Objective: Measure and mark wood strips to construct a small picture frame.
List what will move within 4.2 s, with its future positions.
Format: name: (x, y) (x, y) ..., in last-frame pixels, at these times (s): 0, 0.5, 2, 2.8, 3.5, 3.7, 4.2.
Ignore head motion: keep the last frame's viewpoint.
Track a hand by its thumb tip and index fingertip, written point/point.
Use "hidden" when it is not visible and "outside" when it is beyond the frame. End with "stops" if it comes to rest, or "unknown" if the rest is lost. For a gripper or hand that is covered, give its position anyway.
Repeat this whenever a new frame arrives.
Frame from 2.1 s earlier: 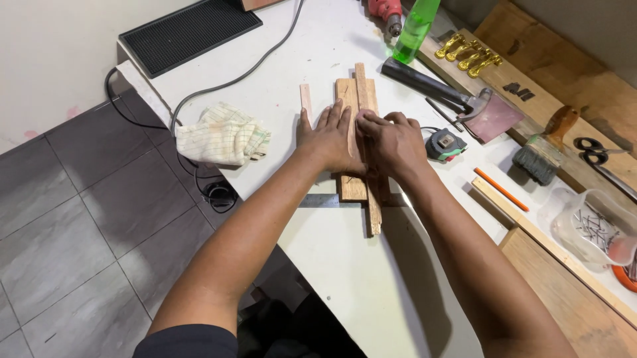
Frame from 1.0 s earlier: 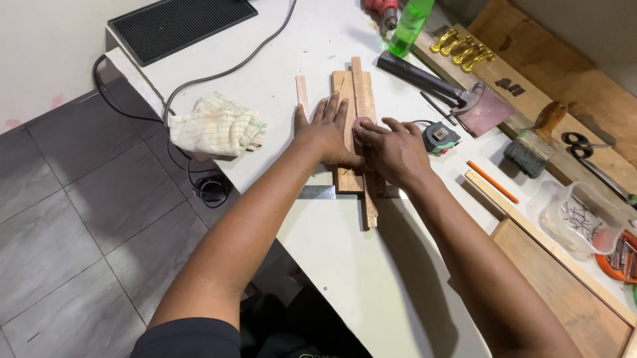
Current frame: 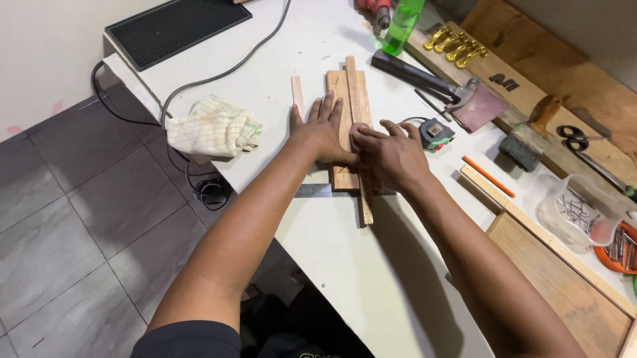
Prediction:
long thin wood strip: (358, 139) (365, 136) (369, 163) (365, 156) (366, 160) (365, 157) (367, 162)
small folded maroon sandpaper: (357, 131) (358, 81) (359, 102) (354, 72) (354, 89) (351, 68) (359, 123)
left hand: (353, 168)/(338, 99) (368, 173)/(345, 94) (365, 152)/(344, 95) (366, 150)/(343, 93) (364, 150)/(341, 94) (367, 149)/(342, 92) (358, 153)/(343, 95)
right hand: (361, 155)/(354, 136) (357, 98)/(355, 79) (357, 121)/(355, 102) (357, 86)/(350, 71) (355, 102)/(351, 88) (352, 74)/(349, 64) (364, 145)/(355, 125)

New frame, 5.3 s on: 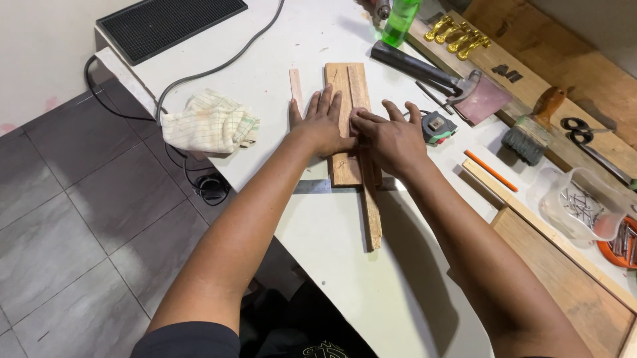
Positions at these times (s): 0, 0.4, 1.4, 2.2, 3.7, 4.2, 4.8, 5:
long thin wood strip: (363, 156) (364, 154) (366, 152) (368, 154) (355, 100) (353, 90) (351, 80) (351, 75)
small folded maroon sandpaper: (356, 116) (351, 70) (352, 69) (358, 104) (351, 73) (353, 92) (355, 109) (353, 90)
left hand: (356, 145)/(338, 91) (367, 147)/(341, 90) (368, 143)/(341, 89) (361, 142)/(341, 89) (366, 154)/(340, 90) (363, 154)/(341, 91) stops
right hand: (363, 136)/(353, 117) (353, 85)/(348, 68) (355, 83)/(350, 66) (359, 126)/(354, 104) (353, 92)/(350, 73) (354, 111)/(350, 91) (361, 131)/(352, 111) (364, 109)/(349, 90)

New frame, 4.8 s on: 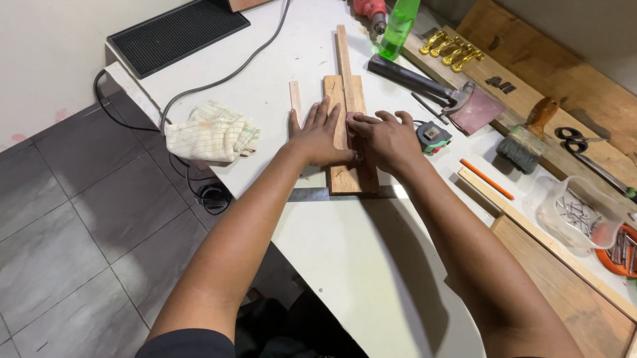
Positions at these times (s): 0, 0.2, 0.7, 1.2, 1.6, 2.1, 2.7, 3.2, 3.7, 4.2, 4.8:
long thin wood strip: (347, 93) (347, 89) (347, 89) (346, 86) (345, 82) (348, 88) (348, 85) (344, 82) (349, 84) (346, 76) (347, 84)
small folded maroon sandpaper: (351, 120) (349, 102) (352, 126) (348, 96) (347, 91) (350, 114) (351, 113) (344, 87) (354, 122) (346, 79) (354, 136)
right hand: (359, 142)/(349, 122) (360, 120)/(346, 103) (359, 147)/(348, 127) (351, 111)/(344, 95) (347, 108)/(344, 92) (349, 134)/(346, 116) (354, 140)/(347, 114) (348, 104)/(343, 87) (357, 145)/(349, 123) (349, 94)/(343, 81) (359, 154)/(351, 134)

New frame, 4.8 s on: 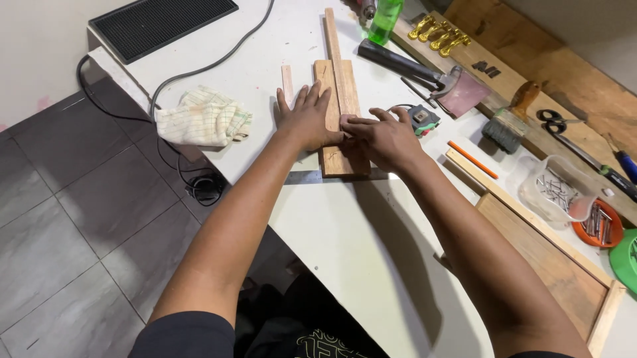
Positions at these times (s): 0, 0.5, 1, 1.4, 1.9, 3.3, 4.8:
long thin wood strip: (337, 73) (329, 83) (335, 78) (333, 81) (338, 85) (491, 144) (569, 211)
small folded maroon sandpaper: (345, 123) (361, 141) hidden hidden hidden (394, 144) (394, 144)
left hand: (345, 140)/(328, 88) (345, 128)/(330, 113) (334, 124)/(338, 96) (332, 140)/(342, 109) (332, 141)/(340, 115) (511, 178)/(513, 159) (574, 248)/(626, 234)
right hand: (351, 142)/(343, 122) (360, 126)/(362, 115) (339, 115)/(346, 109) (340, 119)/(352, 115) (340, 124)/(353, 116) (527, 207)/(523, 203) (611, 250)/(634, 238)

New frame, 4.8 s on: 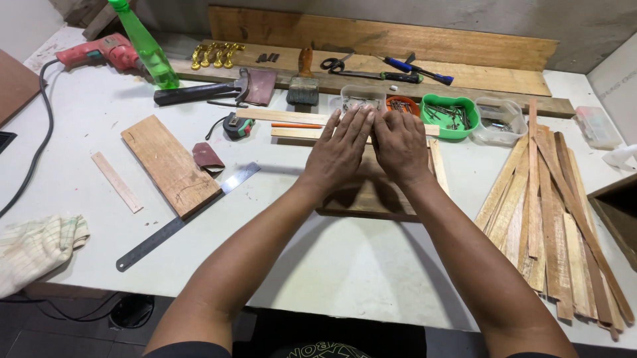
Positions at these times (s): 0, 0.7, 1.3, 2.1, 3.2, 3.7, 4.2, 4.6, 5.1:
long thin wood strip: (333, 121) (350, 115) (320, 130) (331, 177) (332, 173) (326, 167) (320, 168) stops
orange pencil: (297, 125) (297, 125) (297, 125) (297, 125) (297, 125) (297, 125) (297, 125) (276, 121) (298, 118)
left hand: (357, 142)/(369, 112) (292, 122)/(272, 82) (350, 137)/(351, 119) (354, 184)/(355, 172) (353, 176)/(353, 169) (341, 169)/(340, 155) (265, 127)/(263, 110) (254, 108)/(257, 111) (280, 112)/(279, 112)
right hand: (372, 127)/(373, 111) (386, 128)/(385, 106) (372, 157)/(380, 120) (412, 184)/(411, 174) (411, 184)/(410, 174) (394, 169)/(395, 157) (294, 129)/(290, 118) (274, 111)/(276, 108) (300, 109)/(303, 108)

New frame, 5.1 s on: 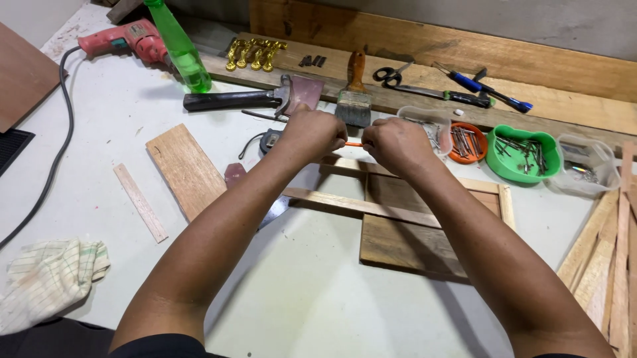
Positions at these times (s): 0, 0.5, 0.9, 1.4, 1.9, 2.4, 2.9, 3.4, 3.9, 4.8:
orange pencil: (353, 144) (445, 199) (454, 211) (449, 207) stops
grey and green tape measure: (272, 142) (272, 142) (272, 142) (272, 142) (272, 137) (284, 136) (373, 172) (399, 191) (396, 192) (388, 195)
left hand: (341, 145)/(339, 144) (443, 210)/(440, 207) (457, 222)/(454, 217) (391, 198)/(384, 186) (269, 156)/(263, 118) (280, 160)/(277, 124) (395, 213)/(379, 181) (439, 230)/(428, 210) (435, 228)/(426, 211) (434, 240)/(406, 211)
right hand: (367, 146)/(369, 143) (476, 220)/(476, 214) (486, 231)/(485, 227) (397, 193)/(398, 186) (278, 140)/(281, 131) (287, 139)/(291, 132) (409, 199)/(410, 191) (492, 241)/(488, 231) (499, 240)/(494, 232) (487, 240)/(484, 232)

